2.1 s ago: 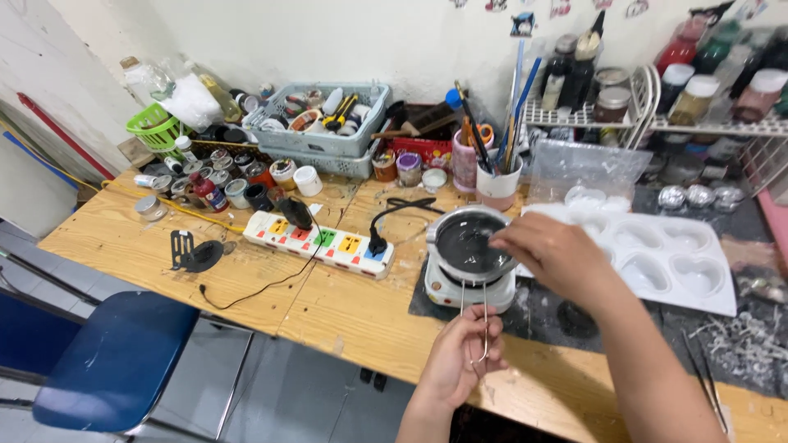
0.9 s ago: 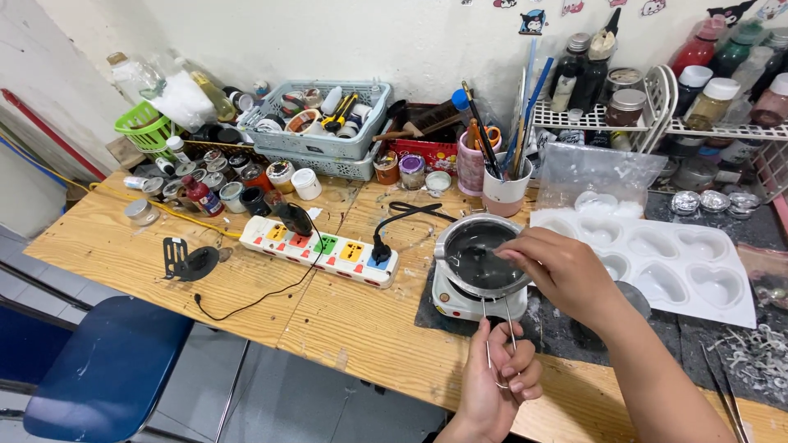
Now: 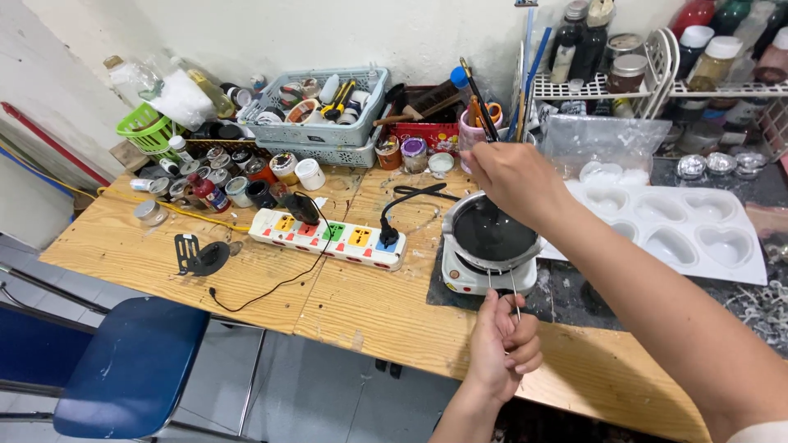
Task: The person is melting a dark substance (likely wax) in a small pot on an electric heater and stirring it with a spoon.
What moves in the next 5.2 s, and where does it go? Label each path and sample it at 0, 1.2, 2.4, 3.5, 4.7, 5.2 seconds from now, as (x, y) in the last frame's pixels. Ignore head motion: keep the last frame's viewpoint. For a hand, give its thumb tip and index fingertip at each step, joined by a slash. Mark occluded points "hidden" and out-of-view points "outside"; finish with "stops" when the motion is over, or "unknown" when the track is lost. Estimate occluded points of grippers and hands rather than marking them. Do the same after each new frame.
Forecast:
small steel melting pot with wire handle: (492, 233) (497, 237) (482, 236) (480, 233) stops
metal spoon: (488, 207) (520, 211) (486, 205) (503, 224) (448, 232) (489, 247)
left hand: (489, 289)/(520, 305) (477, 319)/(462, 289) (409, 228)/(404, 235) stops
right hand: (464, 159)/(488, 168) (541, 214)/(544, 203) (483, 184)/(498, 188) (501, 205)/(513, 201) (444, 219)/(441, 214) (491, 234)/(489, 223)

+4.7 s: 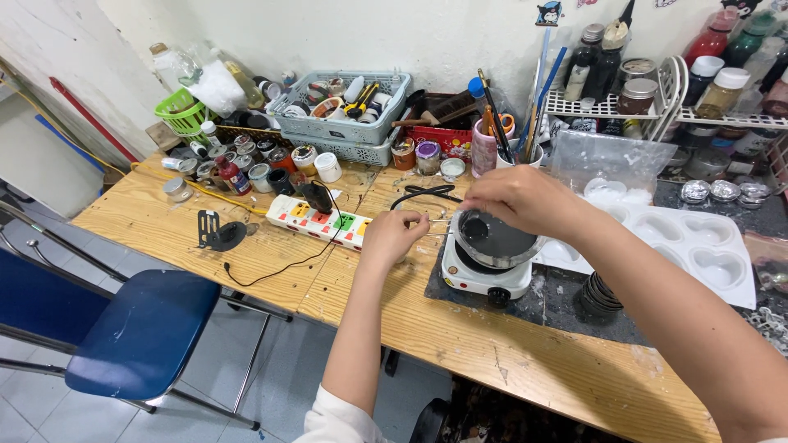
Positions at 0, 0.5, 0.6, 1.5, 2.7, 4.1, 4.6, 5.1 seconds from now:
small steel melting pot with wire handle: (496, 235) (497, 232) (498, 231) (498, 225) (497, 225) (494, 216) (485, 212) (483, 216)
metal spoon: (474, 221) (514, 240) (526, 222) (509, 237) (517, 213) (526, 198) (485, 182) (463, 215)
left hand: (429, 220)/(424, 223) (430, 215)/(425, 223) (430, 214)/(424, 223) (436, 203)/(429, 212) (444, 187)/(436, 198) (427, 237)/(420, 248) (463, 279)/(455, 262) (469, 283)/(460, 271)
right hand: (472, 209)/(469, 204) (518, 226)/(516, 216) (533, 208)/(536, 201) (509, 232)/(515, 226) (507, 190)/(514, 189) (551, 200)/(552, 193) (481, 165)/(491, 166) (466, 206)/(461, 205)

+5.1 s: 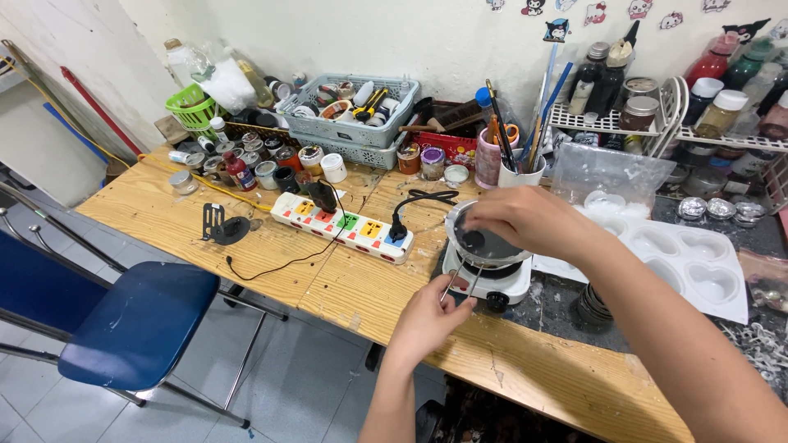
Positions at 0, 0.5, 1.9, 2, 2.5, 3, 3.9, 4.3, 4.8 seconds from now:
metal spoon: (473, 235) (512, 205) (543, 218) (544, 218) (534, 210) (540, 220) (525, 209) (531, 227) (541, 229)
left hand: (475, 305)/(465, 292) (510, 308)/(522, 299) (548, 286)/(565, 296) (549, 288)/(564, 297) (535, 292)/(545, 299) (512, 295)/(522, 298) stops
right hand: (476, 227)/(471, 225) (536, 200)/(524, 194) (570, 229)/(573, 222) (571, 228)/(578, 225) (575, 207)/(566, 201) (562, 209)/(561, 204) (564, 194)/(559, 193) (567, 201)/(556, 213) (569, 214)/(562, 223)

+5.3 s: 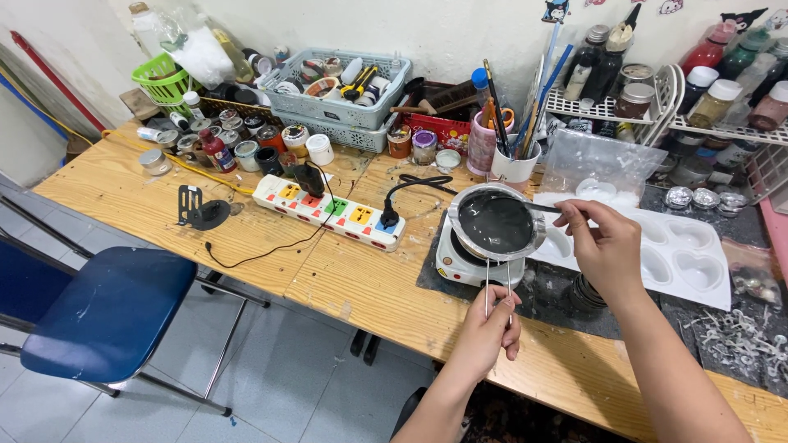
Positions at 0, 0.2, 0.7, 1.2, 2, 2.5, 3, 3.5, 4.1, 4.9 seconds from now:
metal spoon: (534, 207) (537, 228) (537, 209) (532, 237) (532, 237) (540, 224) (522, 226) (544, 236) (540, 220) (525, 220)
right hand: (565, 208)/(560, 204) (563, 217)/(554, 222) (569, 216)/(561, 212) (565, 224)/(552, 229) (565, 226)/(552, 230) (566, 225)/(557, 222) (576, 229)/(560, 228) (569, 230)/(559, 232) (564, 232)/(559, 224) (544, 226)/(545, 220)

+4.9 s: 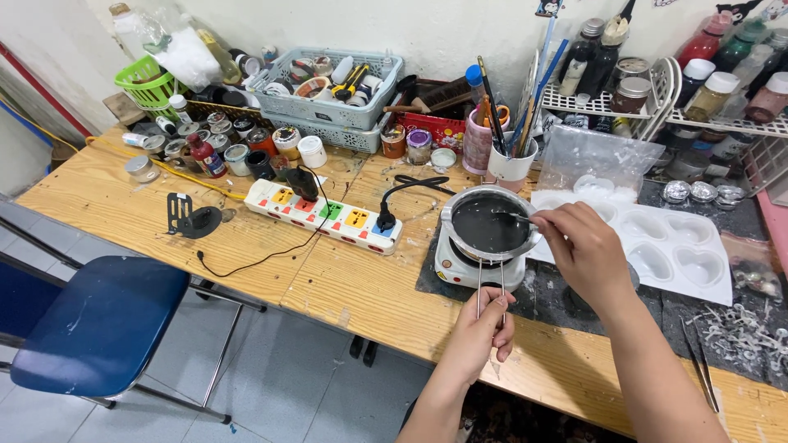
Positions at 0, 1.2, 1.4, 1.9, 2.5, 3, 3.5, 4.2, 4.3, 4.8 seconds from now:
metal spoon: (520, 217) (522, 228) (513, 214) (513, 221) (521, 216) (524, 221) (507, 211) (476, 199) (473, 204) (520, 212)
right hand: (538, 222)/(540, 216) (552, 211)/(541, 219) (537, 213)/(532, 205) (539, 211)/(532, 209) (545, 205)/(542, 206) (550, 207)/(544, 210) (510, 174)/(524, 187) (483, 179)/(480, 172) (486, 192)/(476, 182) (528, 185)/(527, 183)

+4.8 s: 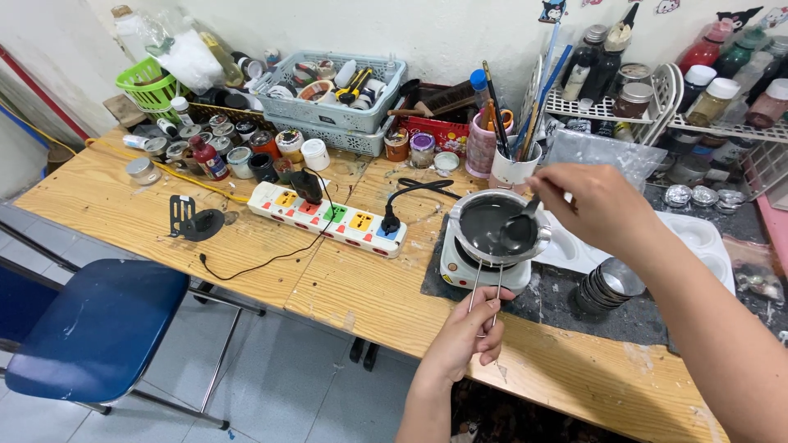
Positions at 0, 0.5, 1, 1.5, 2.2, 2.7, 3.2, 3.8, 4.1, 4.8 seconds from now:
small steel melting pot with wire handle: (497, 228) (500, 230) (496, 230) (497, 231) (497, 231) (495, 230) (494, 230) (494, 230) (498, 233) (520, 244)
metal spoon: (527, 214) (506, 187) (475, 199) (492, 217) (533, 214) (537, 214) (514, 236) (501, 243) (519, 252) (519, 252)
left hand: (496, 301)/(511, 300) (472, 290)/(511, 287) (466, 287)/(484, 325) (471, 289)/(486, 329) (477, 291)/(493, 327) (476, 291)/(495, 327) (482, 292)/(501, 328) (481, 291)/(507, 309) (485, 293)/(510, 307) (471, 295)/(512, 305)
right hand: (535, 187)/(534, 185) (501, 156)/(520, 165) (474, 180)/(473, 174) (512, 199)/(504, 194) (558, 196)/(553, 193) (567, 202)/(574, 206) (539, 214)/(534, 230) (538, 279)/(515, 254) (557, 307)/(587, 282) (518, 340)/(525, 315)

